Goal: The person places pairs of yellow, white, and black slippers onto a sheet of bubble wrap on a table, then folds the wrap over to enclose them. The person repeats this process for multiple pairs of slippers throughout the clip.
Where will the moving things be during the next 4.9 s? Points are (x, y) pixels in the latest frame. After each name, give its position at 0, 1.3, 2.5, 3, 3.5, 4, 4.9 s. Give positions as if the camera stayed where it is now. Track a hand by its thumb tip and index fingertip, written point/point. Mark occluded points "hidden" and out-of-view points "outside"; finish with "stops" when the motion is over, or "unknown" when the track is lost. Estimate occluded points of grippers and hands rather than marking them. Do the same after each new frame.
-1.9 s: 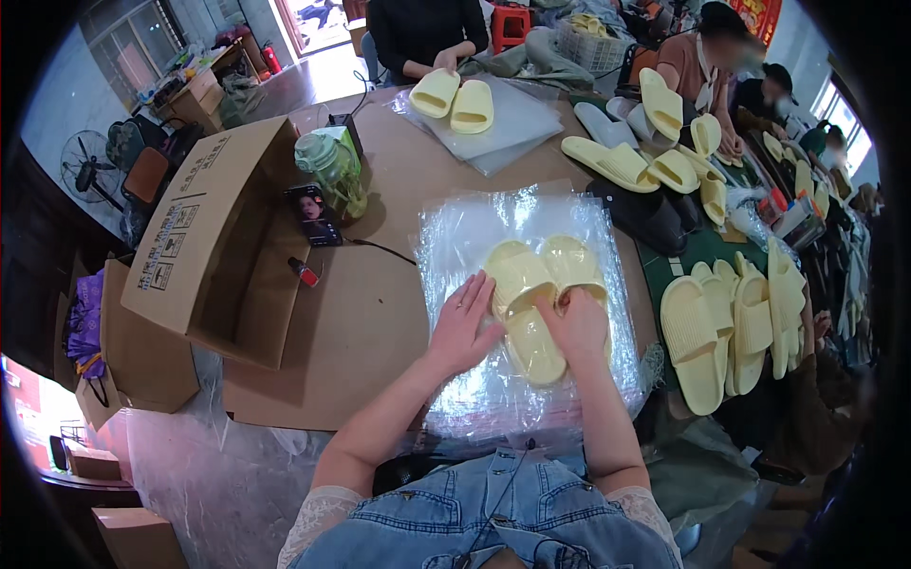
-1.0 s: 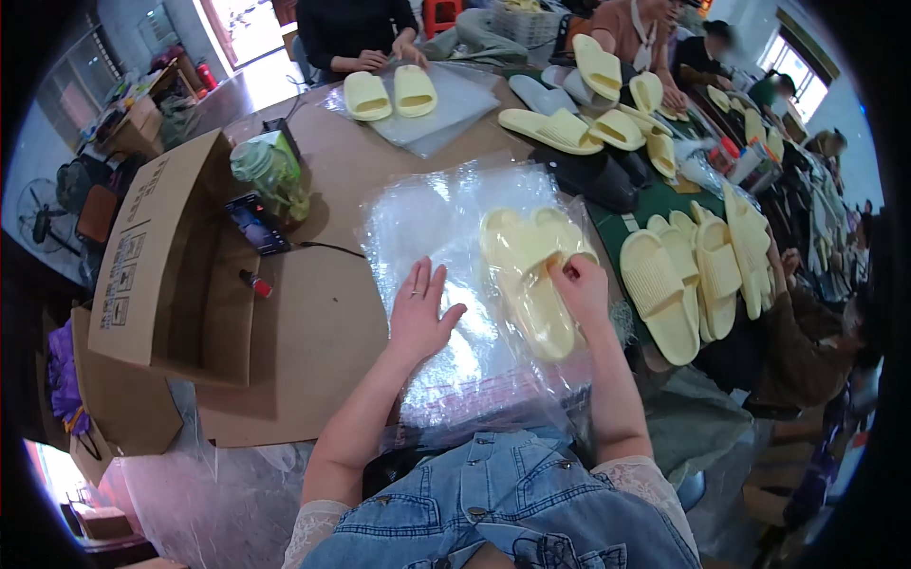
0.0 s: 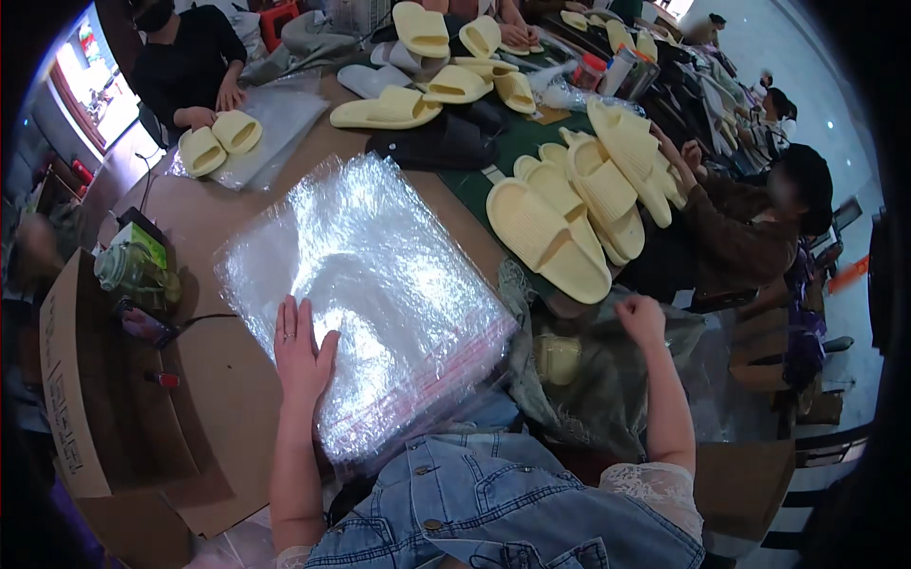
pair of yellow slippers: (629, 154) (441, 223) (447, 356) (433, 350) (356, 343) (362, 314) (344, 298)
left hand: (332, 335)/(305, 302) (331, 326)/(301, 299) (354, 307)/(356, 301) (377, 328)/(377, 305) (345, 344)/(338, 313) (406, 367)/(405, 332) (353, 382)/(328, 332)
right hand: (619, 304)/(629, 311) (475, 225)/(478, 208) (460, 348)/(443, 324) (434, 345)/(439, 334) (370, 333)/(383, 327) (376, 316)/(389, 312) (395, 364)/(380, 320)

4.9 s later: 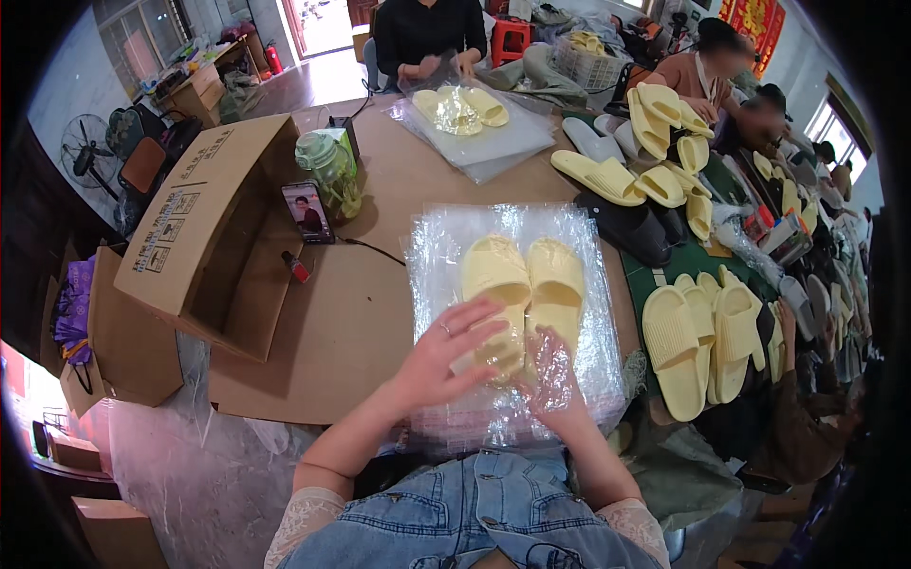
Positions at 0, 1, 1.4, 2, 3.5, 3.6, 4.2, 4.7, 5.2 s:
pair of yellow slippers: (522, 306) (522, 306) (519, 303) (523, 296) (523, 296) (523, 296) (512, 286) (518, 292) (574, 388)
clear plastic bag: (515, 320) (511, 317) (511, 316) (511, 318) (513, 311) (513, 311) (510, 306) (516, 309) (576, 394)
left hand: (496, 373)/(505, 323) (486, 338)/(493, 301) (484, 336)/(493, 303) (480, 345)/(485, 314) (459, 339)/(450, 301) (466, 324)/(456, 283) (492, 338)/(482, 287) (490, 335)/(478, 284) (490, 335)/(483, 297)
right hand: (516, 380)/(530, 339) (537, 330)/(551, 321) (510, 329)/(529, 314) (566, 364)/(573, 351) (535, 313)/(558, 298) (521, 303)/(548, 291) (507, 286)/(529, 290) (523, 286)/(532, 292) (589, 398)/(601, 398)

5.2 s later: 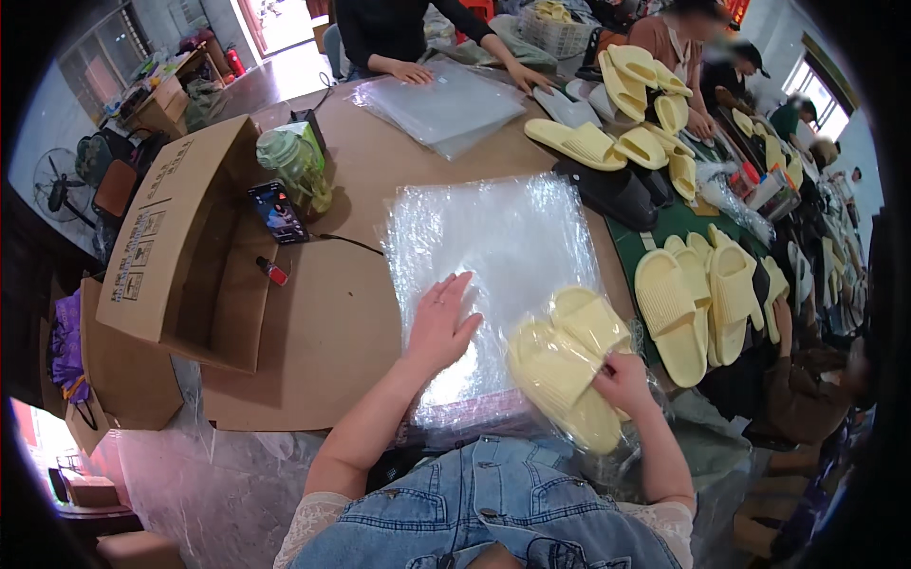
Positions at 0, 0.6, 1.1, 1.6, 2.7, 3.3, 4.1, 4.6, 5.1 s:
pair of yellow slippers: (572, 364) (648, 473) (638, 421) (638, 421) (638, 421) (638, 421) hidden hidden hidden
pair of yellow slippers: hidden hidden (750, 272) (750, 272) (726, 257) (705, 227) (527, 285) stops
clear plastic bag: (575, 370) (649, 476) (637, 424) (637, 424) (637, 424) (637, 424) hidden hidden hidden
right hand: (589, 373)/(600, 371) (656, 469)/(661, 472) (745, 355)/(753, 346) (678, 339)/(724, 307) (738, 252)/(756, 236) (736, 230)/(744, 219) (546, 274)/(556, 267) (538, 279)/(541, 263) (525, 270)/(542, 263)

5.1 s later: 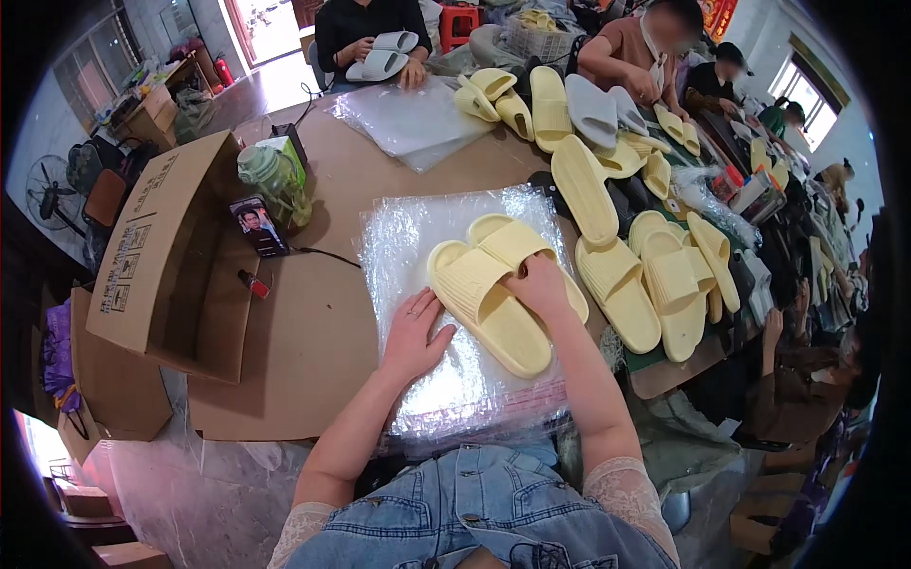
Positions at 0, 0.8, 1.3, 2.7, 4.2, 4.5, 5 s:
pair of yellow slippers: (504, 292) (593, 349) (577, 371) (593, 391) (469, 296) (471, 270) (481, 283)
left hand: (451, 329)/(440, 297) (451, 322)/(429, 284) (469, 366)/(473, 324) (464, 343)/(465, 326) (499, 378)/(523, 349) (479, 377)/(501, 344) (424, 403)/(421, 356)
right hand: (501, 280)/(520, 273) (605, 349)/(601, 336) (589, 371)/(593, 353) (596, 383)/(586, 366) (468, 299)/(479, 303) (463, 255)/(479, 251) (543, 374)/(539, 345)

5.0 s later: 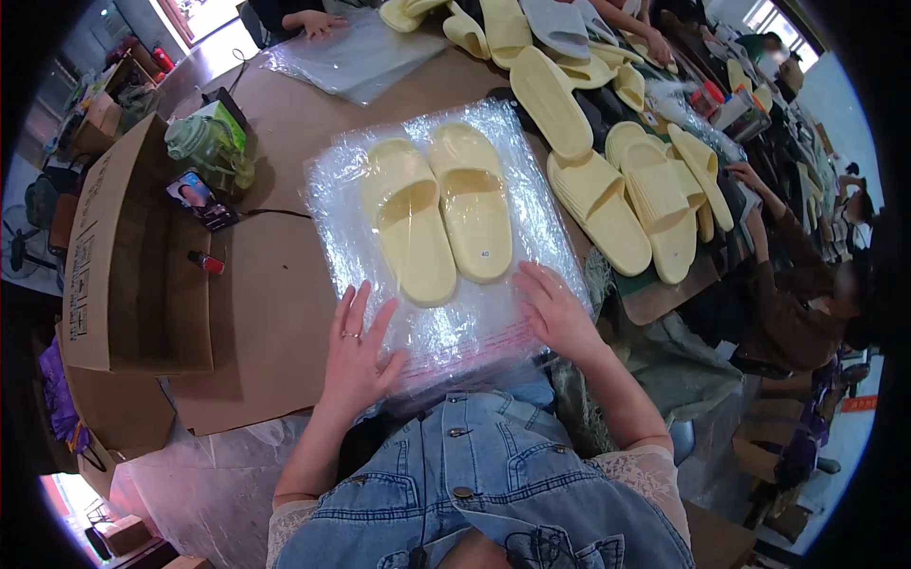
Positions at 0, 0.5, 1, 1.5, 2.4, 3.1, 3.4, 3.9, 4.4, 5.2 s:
left hand: (401, 354)/(389, 303) (436, 275)/(437, 232) (424, 379)/(434, 330) (394, 335)/(394, 329) (373, 330)/(377, 329) (380, 343)/(380, 347) (383, 343)/(383, 347) (377, 359)/(379, 352) (360, 345)/(359, 342) (437, 359)/(436, 313)
right hand: (527, 306)/(519, 275) (554, 339)/(538, 318) (563, 328)/(544, 314) (557, 311)/(553, 267) (558, 324)/(542, 291) (553, 311)/(541, 296) (563, 314)/(558, 319) (572, 336)/(583, 301) (556, 321)/(556, 319) (551, 283)/(561, 294)

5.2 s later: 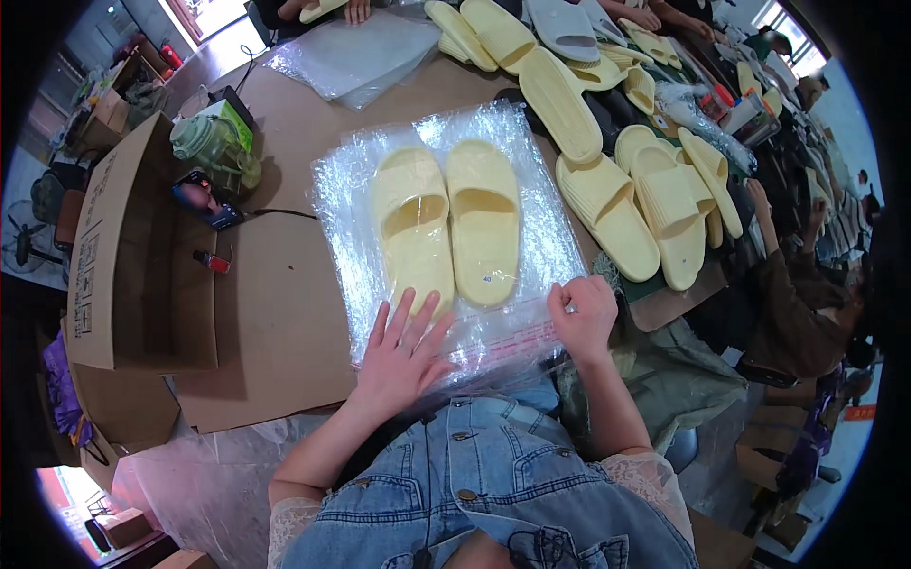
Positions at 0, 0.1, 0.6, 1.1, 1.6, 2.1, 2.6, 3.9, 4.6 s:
pair of yellow slippers: (446, 228) (446, 228) (446, 228) (446, 228) (442, 220) (404, 190) (404, 193) (439, 209) (651, 398)
clear plastic bag: (448, 249) (449, 248) (447, 241) (447, 241) (447, 236) (408, 207) (410, 211) (441, 216) (650, 401)
stack of clear plastic bags: (451, 259) (451, 259) (451, 259) (451, 259) (449, 251) (412, 229) (423, 230) stops
left hand: (441, 363)/(441, 318) (451, 364)/(447, 310) (450, 361)/(438, 303) (445, 343)/(428, 283) (369, 278)/(332, 250) (339, 244)/(312, 221) (369, 247)/(343, 214) (388, 254)/(363, 221) (385, 262)/(367, 228)
right hand: (557, 288)/(567, 299) (558, 286)/(567, 289) (489, 337)/(513, 280) (452, 237)/(477, 201) (541, 256)/(586, 231) (493, 219)/(524, 192) (432, 199)/(449, 182) (466, 205)/(474, 203) (659, 387)/(666, 387)

